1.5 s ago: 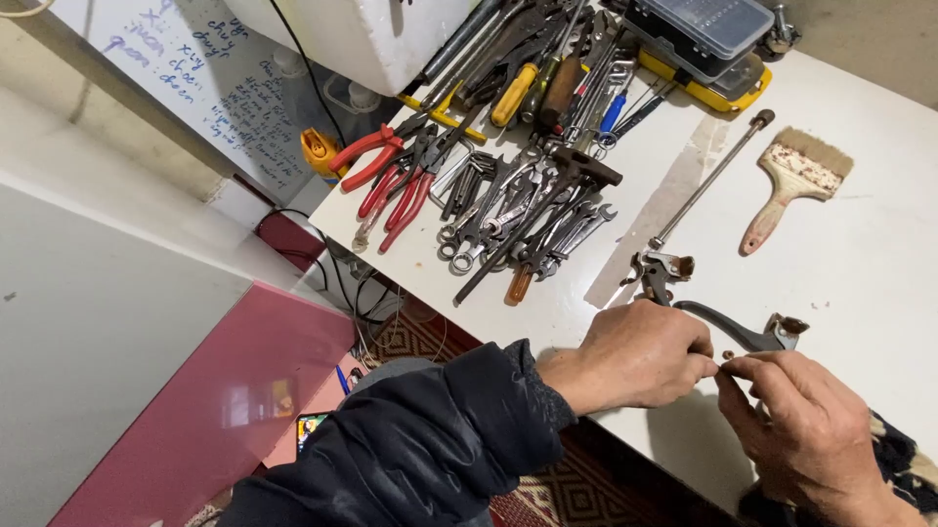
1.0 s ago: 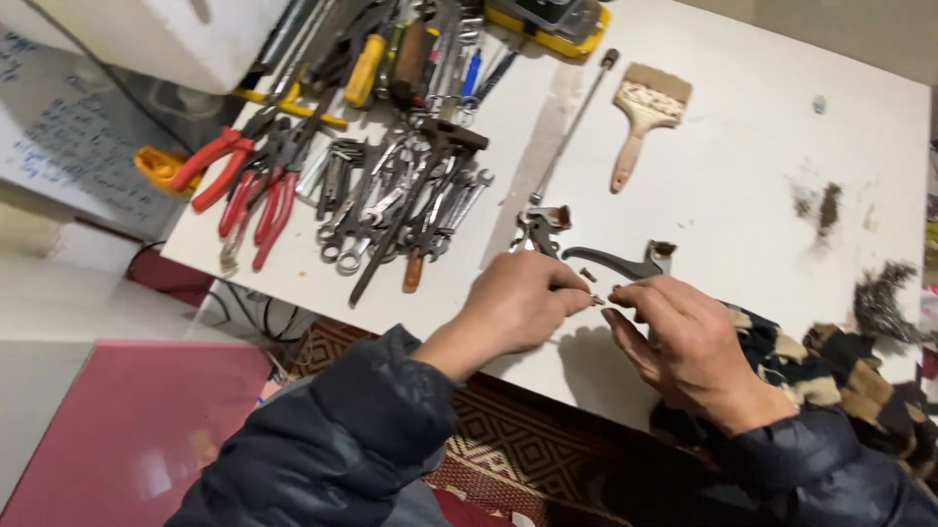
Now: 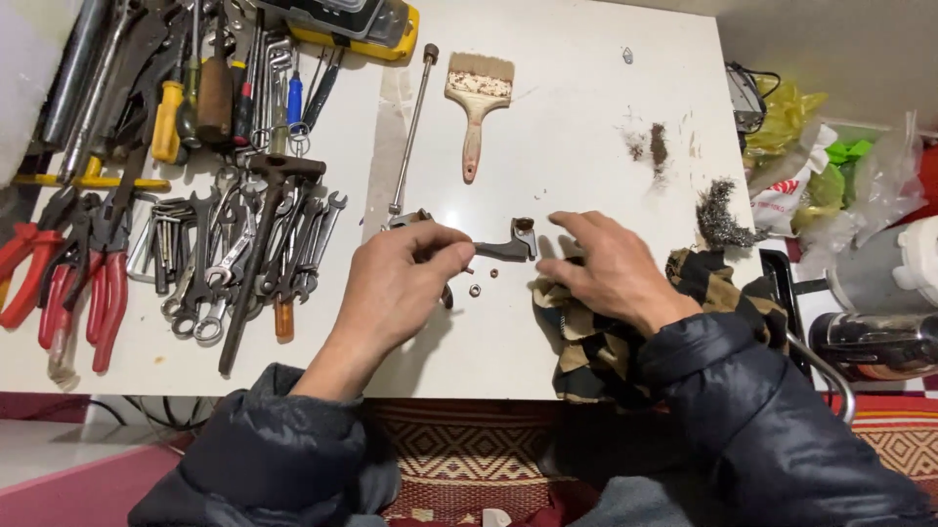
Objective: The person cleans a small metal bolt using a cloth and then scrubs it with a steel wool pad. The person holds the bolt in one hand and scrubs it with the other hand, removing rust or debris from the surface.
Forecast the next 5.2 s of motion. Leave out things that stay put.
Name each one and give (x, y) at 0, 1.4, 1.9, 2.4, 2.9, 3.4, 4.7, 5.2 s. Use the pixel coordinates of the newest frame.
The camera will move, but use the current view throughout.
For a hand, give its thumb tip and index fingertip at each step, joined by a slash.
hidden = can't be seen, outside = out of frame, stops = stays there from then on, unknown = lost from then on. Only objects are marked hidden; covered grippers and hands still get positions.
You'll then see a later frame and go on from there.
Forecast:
small metal bolt: (475, 247) (544, 214) (551, 234) (579, 242) (630, 233) (621, 254) (591, 202) (561, 181)
black and beige striped cloth: (594, 337) (621, 308) (630, 320) (633, 322) (633, 334) (642, 340) (636, 286) (710, 180)
left hand: (468, 249)/(469, 242) (538, 219)/(530, 216) (543, 230)/(538, 234) (575, 248)/(562, 239) (630, 235)/(619, 233) (616, 254)/(609, 254) (582, 207)/(575, 211) (552, 185)/(556, 191)
right hand: (540, 265)/(553, 218) (595, 304)/(594, 247) (617, 310)/(624, 316) (655, 286)/(647, 282) (628, 300)/(628, 272) (629, 280)/(642, 294) (657, 278)/(646, 272) (787, 164)/(770, 140)

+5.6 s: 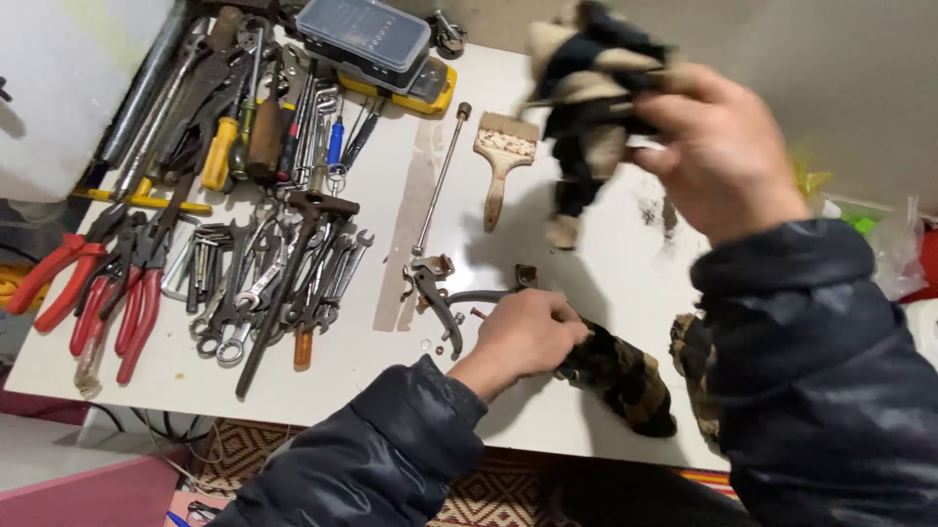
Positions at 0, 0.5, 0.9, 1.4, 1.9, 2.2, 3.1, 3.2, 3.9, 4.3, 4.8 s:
small metal bolt: (583, 265) (588, 290) (592, 309) (615, 307) (624, 281) (622, 276) (613, 289) (620, 286) (604, 271) (598, 257) (604, 269)
black and beige striped cloth: (589, 105) (487, 172) stops
dark stained striped rag: (619, 375) (604, 351) (737, 352) (710, 370) stops
steel wool pad: (727, 287) (727, 287) (727, 287) (727, 288) (715, 285) (674, 266) (638, 283) (652, 275) (633, 277) (645, 276) (630, 281)
left hand: (581, 329)/(578, 338) (579, 325)/(571, 318) (580, 314)/(575, 309) (608, 313)/(600, 308) (620, 290)/(608, 284) (621, 281)/(609, 280) (614, 286)/(606, 290) (614, 286)/(605, 290) (597, 267)/(594, 270) (588, 255)/(584, 257) (601, 266)/(596, 274)
right hand: (634, 98)/(631, 77) (586, 390)/(589, 327) (768, 362)/(726, 330) (751, 324)/(754, 300) (724, 302)/(737, 302) (685, 295)/(696, 271) (641, 298)/(647, 262) (645, 295)/(665, 252) (622, 287)/(626, 243) (651, 279)/(647, 252) (631, 285)/(624, 261)

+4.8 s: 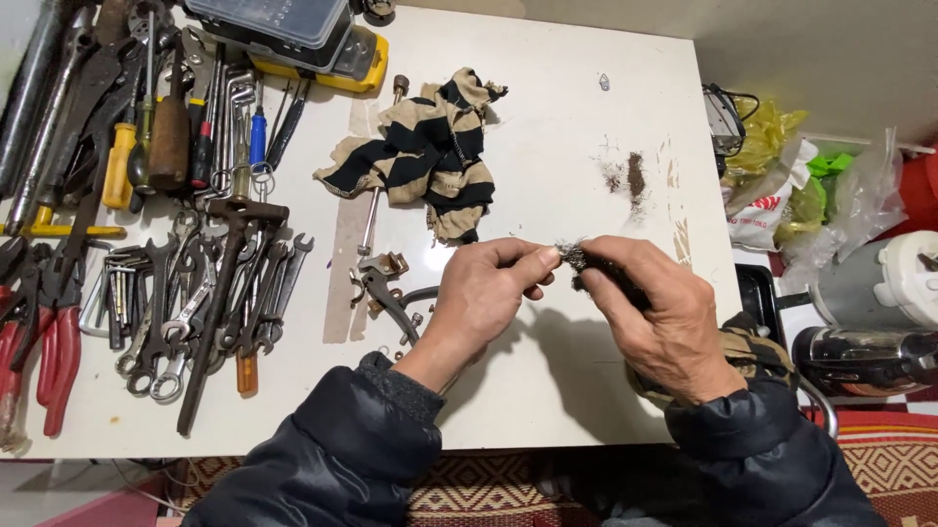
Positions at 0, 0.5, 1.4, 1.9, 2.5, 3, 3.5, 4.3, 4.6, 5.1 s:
small metal bolt: (561, 255) (561, 271) (560, 291) (564, 299) hidden hidden hidden (548, 282) (553, 266) (558, 272)
steel wool pad: (589, 266) (585, 288) (589, 305) (589, 309) (578, 307) (588, 311) (578, 318) (585, 299) stops
left hand: (556, 253)/(554, 260) (552, 272)/(559, 269) (550, 285)/(554, 303) (553, 298)/(558, 303) (554, 282)/(561, 281) (555, 289)/(556, 298) (555, 289)/(560, 293) (539, 270)/(541, 275) (542, 255)/(547, 266) (551, 272)/(555, 267)
right hand: (590, 272)/(579, 246) (580, 283)/(567, 264) (570, 303)/(560, 297) (565, 308)/(566, 289) (566, 309)/(575, 276) (574, 319)/(577, 284) (562, 318)/(580, 276) (588, 279)/(585, 266) (595, 266)/(585, 250) (571, 283)/(569, 269)

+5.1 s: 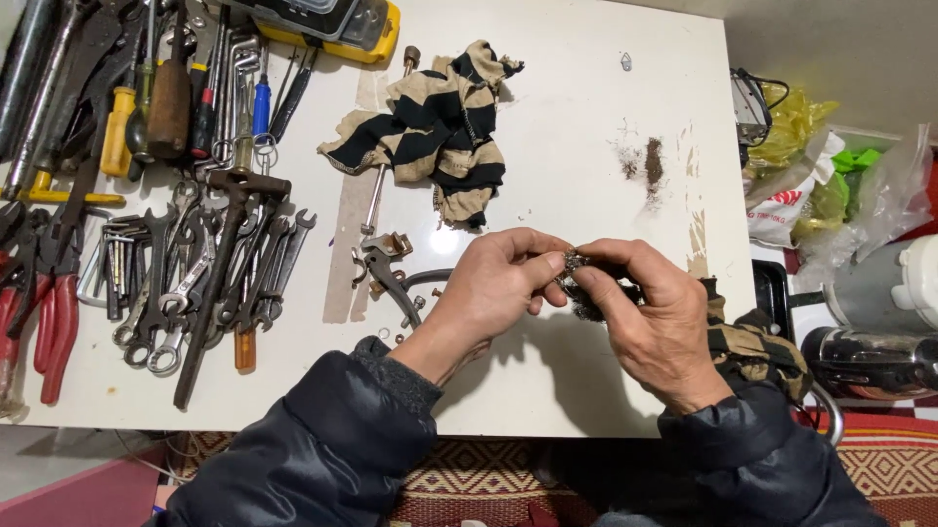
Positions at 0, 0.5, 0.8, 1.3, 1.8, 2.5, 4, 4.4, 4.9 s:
small metal bolt: (567, 259) (575, 261) (578, 256) (580, 267) (577, 271) (579, 269) stops
steel wool pad: (588, 287) (596, 290) (617, 288) (600, 295) (607, 296) (603, 298) (607, 297) (623, 290) (612, 293)
left hand: (560, 258)/(563, 253) (561, 262)/(572, 259) (560, 256)/(569, 250) (573, 270)/(573, 262) (571, 272)/(576, 273) (572, 269)/(576, 276) (575, 266)/(575, 283) (575, 265)/(577, 268) (570, 259)/(573, 270)
right hand: (580, 271)/(579, 256) (590, 266)/(592, 262) (616, 261)/(617, 246) (598, 273)/(586, 261) (591, 277)/(587, 272) (590, 273)/(589, 270) (599, 275)/(594, 265) (620, 268)/(615, 260) (601, 277)/(600, 262)

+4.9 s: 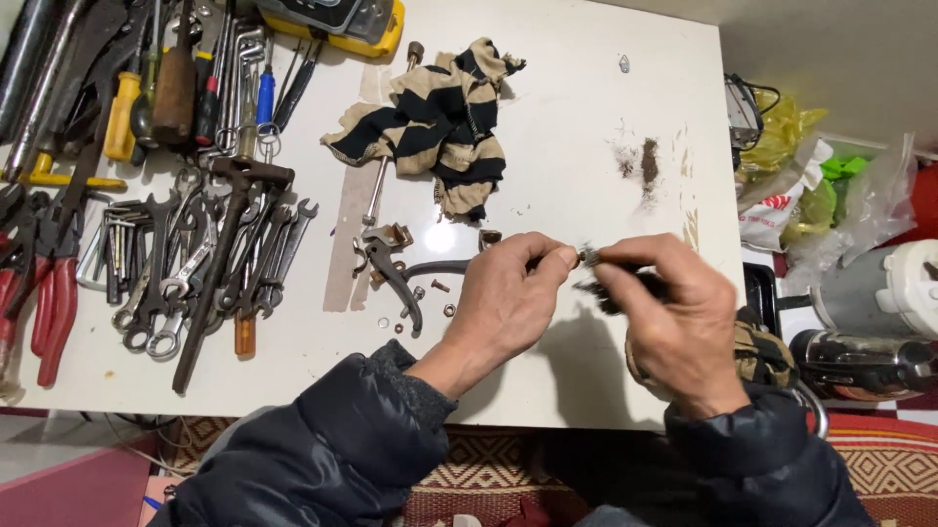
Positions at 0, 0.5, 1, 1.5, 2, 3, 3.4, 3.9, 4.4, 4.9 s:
small metal bolt: (580, 256) (583, 263) (578, 263) (584, 267) (584, 256) (593, 272) (586, 271) (575, 267) (583, 268) (582, 271)
steel wool pad: (608, 283) (610, 277) (608, 282) (618, 271) (617, 277) (606, 323) (611, 293) (615, 288) (600, 308) (597, 295)
left hand: (568, 250)/(571, 261) (575, 253)/(573, 271) (571, 248)/(573, 269) (575, 252)/(577, 275) (573, 249)/(580, 256) (588, 271)/(590, 278) (575, 254)/(573, 293) (567, 251)/(570, 273) (576, 269)/(578, 267) (575, 265)/(576, 280)
right hand: (598, 267)/(597, 253) (610, 254)/(608, 243) (606, 267)/(604, 251) (615, 249)/(610, 240) (624, 256)/(624, 238) (596, 278)/(594, 276) (609, 273)/(611, 254) (625, 261)/(627, 241) (593, 270)/(590, 259) (595, 279)/(585, 260)

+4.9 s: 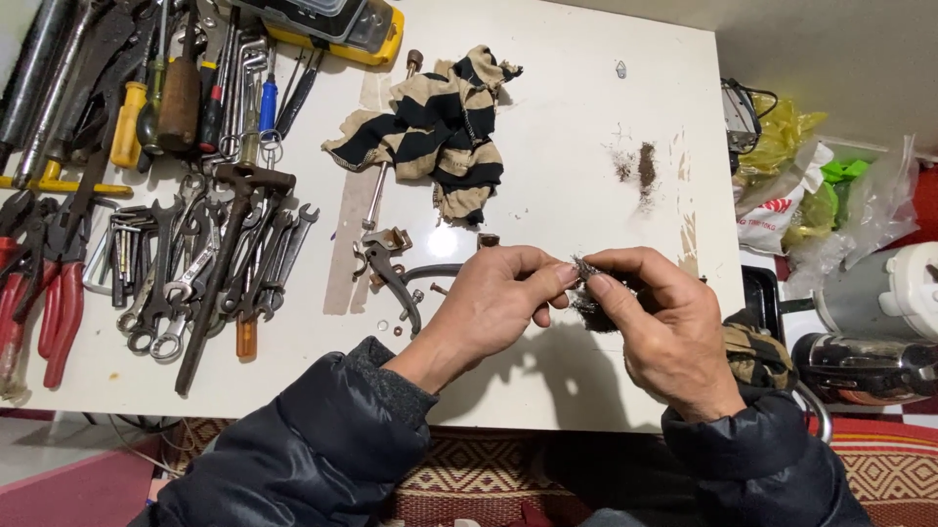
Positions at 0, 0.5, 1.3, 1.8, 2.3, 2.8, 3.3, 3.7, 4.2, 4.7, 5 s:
steel wool pad: (592, 297) (573, 287) (582, 276) (569, 292) (574, 303) (573, 298) (571, 302) (576, 297) (572, 310) (576, 309) (578, 321)
left hand: (570, 268)/(572, 283) (558, 266)/(566, 271) (559, 261)/(566, 260) (554, 267)/(566, 275) (559, 275)/(572, 288) (560, 268)/(569, 274) (560, 267)/(564, 279) (569, 268)/(570, 277) (562, 278)/(565, 303) (566, 284)/(564, 308) (549, 274)/(565, 295)
right hand: (590, 281)/(580, 263) (581, 274)/(575, 249) (618, 263)/(622, 240) (585, 283)/(583, 255) (597, 288)/(593, 268) (595, 284)/(585, 254) (593, 287)/(583, 261) (590, 291)/(588, 258) (594, 296)/(588, 277) (591, 299)/(584, 285) (593, 293)/(596, 271)

